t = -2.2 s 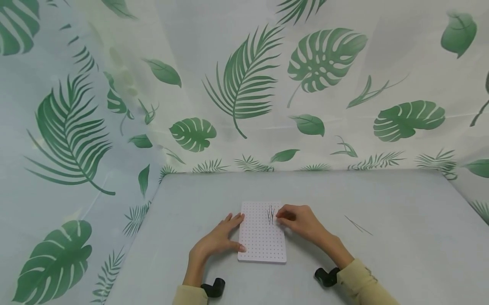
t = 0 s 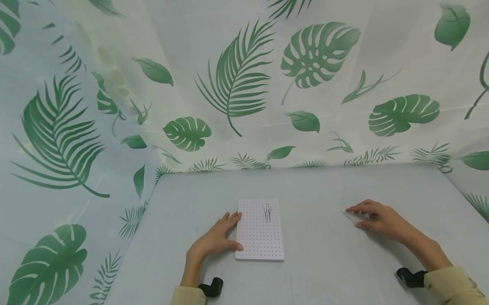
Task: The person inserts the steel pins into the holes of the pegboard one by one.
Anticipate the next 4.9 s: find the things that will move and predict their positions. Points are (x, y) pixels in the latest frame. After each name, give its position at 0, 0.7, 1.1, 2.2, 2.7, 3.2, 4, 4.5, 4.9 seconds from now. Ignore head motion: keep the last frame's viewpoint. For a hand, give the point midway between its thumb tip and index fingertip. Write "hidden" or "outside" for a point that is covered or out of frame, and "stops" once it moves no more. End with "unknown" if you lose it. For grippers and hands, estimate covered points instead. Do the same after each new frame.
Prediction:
thin steel pin: (349, 218) (349, 216) (353, 213) (332, 212) (313, 216) (297, 218) (274, 219) (268, 219) (266, 220)
right hand: (358, 217) (354, 217) (358, 213) (340, 212) (322, 214) (306, 214) (284, 216) (279, 217) (277, 218)

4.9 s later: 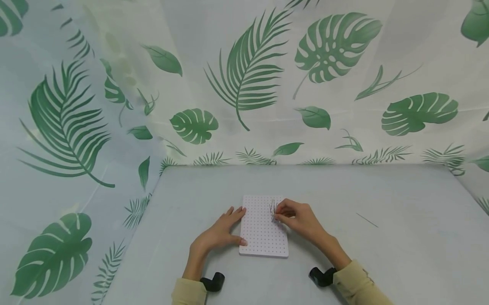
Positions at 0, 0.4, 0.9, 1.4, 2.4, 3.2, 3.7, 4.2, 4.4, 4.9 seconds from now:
thin steel pin: (368, 220) (368, 220) (368, 220) (368, 220) (368, 220) (365, 219) (366, 219) (367, 218) (366, 216) (351, 213)
right hand: (283, 216) (283, 218) (302, 220) (328, 222) (373, 219) (376, 220) (377, 221) (375, 220) (371, 220) (356, 216)

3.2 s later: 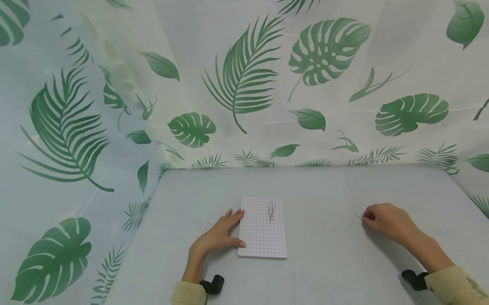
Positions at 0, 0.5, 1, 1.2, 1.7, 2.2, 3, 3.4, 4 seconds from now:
thin steel pin: (361, 218) (361, 218) (363, 217) (361, 215) (347, 212) (328, 216) (303, 215) (293, 214) (280, 214)
right hand: (372, 220) (373, 220) (371, 220) (368, 219) (353, 215) (335, 214) (310, 213) (301, 213) (289, 213)

